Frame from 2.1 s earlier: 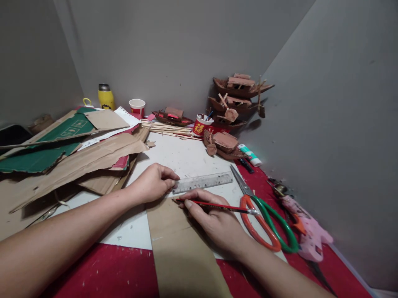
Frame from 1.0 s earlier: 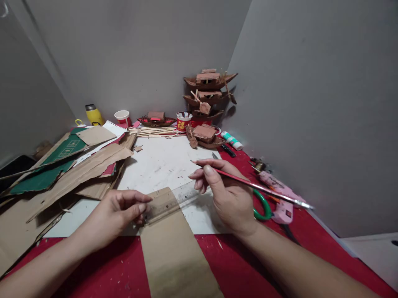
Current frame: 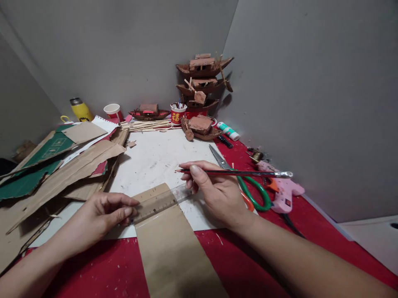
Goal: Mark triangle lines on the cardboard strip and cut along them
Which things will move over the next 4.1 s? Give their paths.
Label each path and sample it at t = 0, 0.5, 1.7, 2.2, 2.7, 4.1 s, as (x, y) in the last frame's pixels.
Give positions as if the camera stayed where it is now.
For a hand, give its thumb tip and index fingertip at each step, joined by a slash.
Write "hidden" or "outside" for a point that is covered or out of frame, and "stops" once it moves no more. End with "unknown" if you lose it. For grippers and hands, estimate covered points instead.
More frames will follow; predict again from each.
red pencil: (234, 172) (234, 172) (205, 201) (198, 208) (197, 209) (202, 198)
left hand: (138, 212)/(141, 208) (139, 216)/(142, 211) (138, 215)/(143, 217) stops
right hand: (190, 166)/(181, 168) (190, 166)/(180, 169) (171, 211)/(170, 218) (168, 212)/(167, 219) (168, 214)/(166, 219) (169, 207)/(169, 212)

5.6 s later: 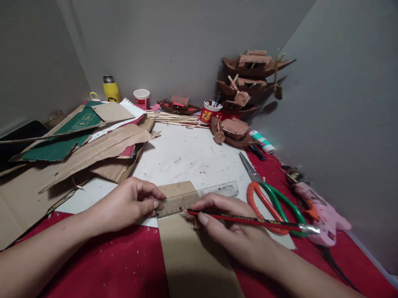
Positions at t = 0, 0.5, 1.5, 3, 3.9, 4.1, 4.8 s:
clear plastic ruler: (197, 198) (196, 198) (194, 197) (193, 196) (217, 181) (234, 190) (233, 189)
red pencil: (250, 220) (231, 230) (228, 227) (225, 223) (293, 202) (301, 209) (308, 208)
left hand: (166, 207)/(167, 207) (164, 206)/(165, 205) (163, 205)/(165, 204) (163, 205)/(165, 203) (187, 195)/(179, 189) (201, 197)/(196, 190) (201, 197)/(198, 194)
right hand: (200, 212)/(190, 216) (187, 221)/(177, 222) (186, 218)/(177, 221) (186, 220)/(178, 221) (231, 188)/(223, 189) (239, 194)/(230, 193) (243, 190)/(233, 191)

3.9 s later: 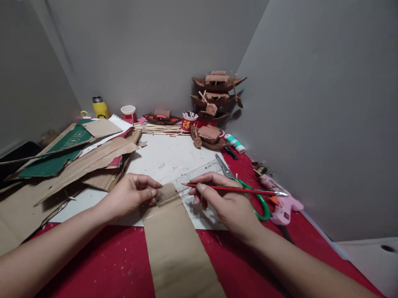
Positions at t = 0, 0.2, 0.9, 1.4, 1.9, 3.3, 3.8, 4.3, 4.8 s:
clear plastic ruler: (189, 180) (201, 186) (201, 186) (199, 186) (200, 186) (198, 187) (198, 187) (198, 187) (195, 177)
red pencil: (235, 190) (243, 194) (247, 193) (251, 196) (254, 201) (212, 217) (211, 215) (211, 217) (239, 216)
left hand: (164, 194)/(161, 191) (177, 195)/(176, 190) (178, 195)/(178, 194) (177, 195)/(178, 196) (177, 195)/(179, 197) (172, 196)/(179, 198) (173, 196)/(179, 198) (171, 196)/(179, 197) (172, 189)/(174, 185)
right hand: (195, 184)/(192, 186) (202, 189)/(197, 189) (206, 185)/(200, 187) (206, 187)/(198, 188) (205, 190)/(198, 190) (182, 209)/(176, 213) (183, 209)/(176, 213) (182, 210)/(175, 214) (193, 197)/(182, 194)

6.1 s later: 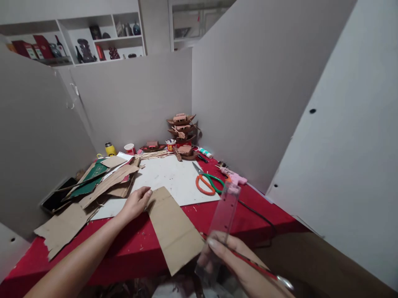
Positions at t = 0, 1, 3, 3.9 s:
clear plastic ruler: (220, 229) hidden hidden (192, 160)
red pencil: (250, 262) hidden hidden (195, 173)
brown cardboard strip: (173, 226) hidden hidden (168, 195)
left hand: (153, 193)/(153, 188) (163, 250)/(166, 231) (116, 248)/(117, 231) (152, 218)/(143, 191)

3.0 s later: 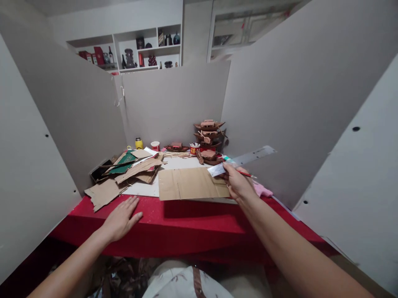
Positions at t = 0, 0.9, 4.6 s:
clear plastic ruler: hidden (216, 161) (206, 171)
red pencil: hidden (218, 173) (207, 178)
left hand: (141, 216)/(142, 204) (172, 201)/(167, 178) (176, 187)/(175, 176)

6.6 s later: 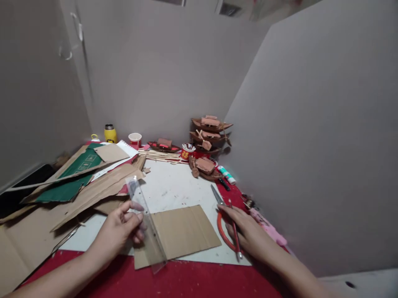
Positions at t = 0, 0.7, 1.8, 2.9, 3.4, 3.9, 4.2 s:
clear plastic ruler: (146, 223) (137, 221) (162, 217) (174, 238) (166, 236) (159, 234) (158, 240)
red pencil: (235, 232) (196, 234) (219, 239) hidden hidden (198, 227) (194, 231)
brown cardboard strip: (177, 234) (167, 233) (181, 229) (181, 229) (183, 235) (184, 230) (184, 230)
left hand: (147, 212)/(142, 213) (143, 213)/(135, 225) (160, 216)/(156, 231) (156, 239)/(161, 223) (149, 209)/(153, 205) (161, 260)/(177, 253) (159, 267)/(171, 250)
right hand: (227, 218)/(215, 208) (192, 259)/(176, 210) (193, 227)/(186, 226) unknown

